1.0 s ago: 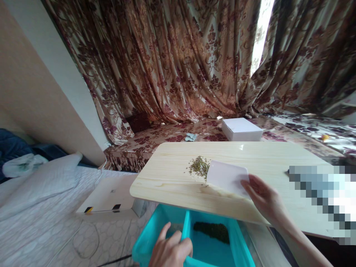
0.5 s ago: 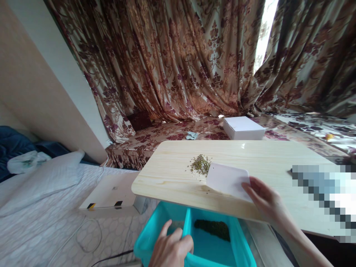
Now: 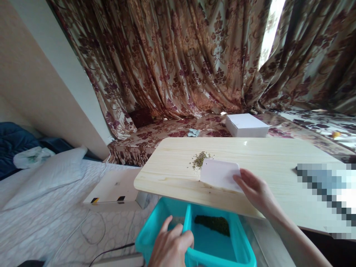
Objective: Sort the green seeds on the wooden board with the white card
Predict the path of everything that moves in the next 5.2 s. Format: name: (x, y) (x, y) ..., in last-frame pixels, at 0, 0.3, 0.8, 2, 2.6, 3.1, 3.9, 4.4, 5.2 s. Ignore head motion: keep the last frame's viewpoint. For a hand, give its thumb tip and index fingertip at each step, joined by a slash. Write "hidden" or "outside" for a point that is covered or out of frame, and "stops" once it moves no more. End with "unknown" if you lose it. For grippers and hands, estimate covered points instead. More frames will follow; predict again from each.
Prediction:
white plastic card: (220, 175) (232, 179) (216, 176) (238, 170) (241, 175) (240, 176) (239, 176) (237, 173) (238, 173)
pile of green seeds: (201, 159) (203, 162) (202, 159) (206, 163) stops
left hand: (194, 265)/(188, 251) (194, 265)/(187, 250) (192, 258)/(183, 249) (192, 248)/(191, 251) (192, 249)/(192, 252) (186, 245)/(191, 251) (188, 248)/(191, 251) (191, 249)/(191, 250) (191, 250)/(191, 249)
right hand: (232, 175)/(232, 176) (245, 182)/(246, 180) (228, 177)/(228, 177) (251, 173)/(250, 172) (254, 178)/(255, 176) (253, 179)/(254, 177) (253, 180)/(253, 178) (251, 176)/(251, 175) (251, 177)/(251, 175)

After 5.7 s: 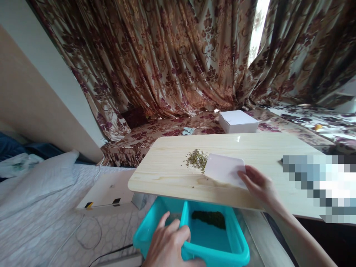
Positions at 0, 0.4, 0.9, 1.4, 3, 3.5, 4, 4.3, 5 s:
white plastic card: (225, 170) (220, 171) (226, 177) (210, 170) (225, 163) (222, 165) (231, 172) (230, 173) (220, 174)
teal two-compartment bin: (187, 231) (185, 231) (185, 230) (180, 228) hidden (188, 230) stops
left hand: (195, 263)/(187, 248) (193, 261)/(185, 247) (193, 261)/(184, 247) (191, 260)/(180, 245) unknown
right hand: (237, 170)/(237, 170) (232, 172)/(233, 172) (239, 183)/(240, 179) (220, 172)/(222, 172) (235, 167)/(235, 166) (232, 167)/(232, 167) (242, 175)/(243, 173) (243, 177)/(244, 174) (232, 176)/(233, 175)

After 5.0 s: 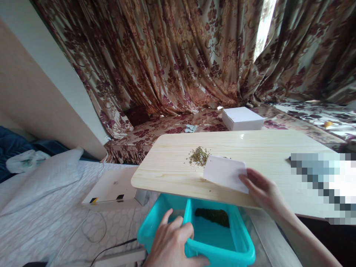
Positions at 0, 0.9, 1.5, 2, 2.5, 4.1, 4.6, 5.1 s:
white plastic card: (225, 173) (230, 166) (226, 165) (224, 165) (222, 168) (241, 163) (246, 168) (237, 161)
pile of green seeds: (199, 156) (200, 158) (198, 156) (197, 156) (197, 156) (205, 158) stops
right hand: (238, 175)/(239, 174) (241, 168)/(243, 167) (238, 166)/(239, 165) (235, 166)/(234, 164) (233, 169)/(233, 169) (255, 168)/(254, 167) (261, 174)/(260, 172) unknown

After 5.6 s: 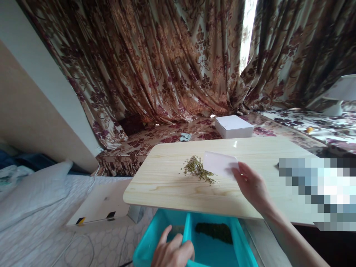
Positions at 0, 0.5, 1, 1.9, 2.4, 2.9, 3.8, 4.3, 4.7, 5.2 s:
white plastic card: (221, 165) (228, 170) (232, 175) (232, 181) (229, 182) (230, 185) (223, 176) (219, 186) (223, 186) (215, 197)
teal two-compartment bin: (191, 244) (191, 245) (191, 245) (190, 247) (188, 247) (188, 246) (187, 247) (187, 246) (187, 246) (182, 245)
left hand: (187, 259)/(187, 261) (181, 258)/(187, 261) (192, 265)/(187, 263) outside/(187, 263) outside/(186, 263) outside/(185, 263) outside/(186, 264) outside/(186, 264) outside/(186, 263) outside/(183, 265)
right hand: (233, 170)/(229, 167) (242, 175)/(239, 172) (246, 180)/(244, 178) (246, 185)/(246, 182) (243, 186)/(243, 184) (244, 190)/(244, 186) (235, 180)/(237, 179) (232, 189)/(232, 186) (236, 191)/(236, 187) (230, 197)/(229, 193)

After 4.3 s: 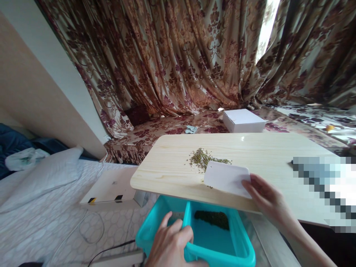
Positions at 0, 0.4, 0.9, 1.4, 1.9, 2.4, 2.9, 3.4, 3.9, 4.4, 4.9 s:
white plastic card: (228, 179) (231, 179) (223, 190) (248, 171) (249, 170) (249, 172) (248, 171) (245, 169) (242, 171) (244, 171) (238, 170)
left hand: (200, 266)/(190, 247) outside/(190, 246) (196, 264)/(187, 248) (200, 265)/(194, 248) outside/(194, 249) outside/(194, 251) outside/(194, 250) outside/(194, 250) outside/(194, 251) outside/(194, 251) outside/(194, 252)
right hand: (241, 182)/(241, 180) (247, 185)/(246, 181) (239, 190)/(237, 186) (266, 178)/(266, 175) (265, 177)/(263, 173) (266, 179)/(265, 176) (265, 178)/(263, 174) (260, 176)/(259, 172) (259, 176)/(257, 173) (260, 178)/(258, 174) (253, 174)/(252, 172)

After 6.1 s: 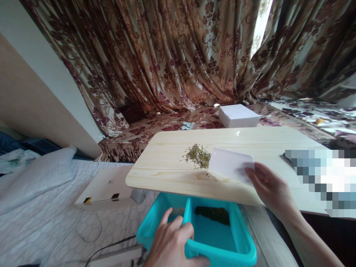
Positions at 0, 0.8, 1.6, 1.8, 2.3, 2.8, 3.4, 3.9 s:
white plastic card: (231, 165) (230, 165) (226, 175) (224, 192) (252, 168) (235, 169) (217, 190) (244, 165)
teal two-compartment bin: (192, 228) (191, 228) (190, 227) (190, 226) (211, 229) (219, 229) (219, 224) (199, 228)
left hand: (200, 264)/(191, 246) (201, 263)/(190, 245) (200, 262)/(189, 245) (200, 263)/(188, 244) (205, 244)/(208, 249) (218, 242)/(221, 252) (232, 242)/(227, 245) (193, 241)/(195, 242)
right hand: (245, 170)/(244, 168) (244, 169)/(243, 167) (240, 179)/(240, 178) (242, 191)/(239, 187) (270, 175)/(270, 172) (249, 173)/(250, 173) (230, 195)/(232, 192) (260, 171)/(259, 167)

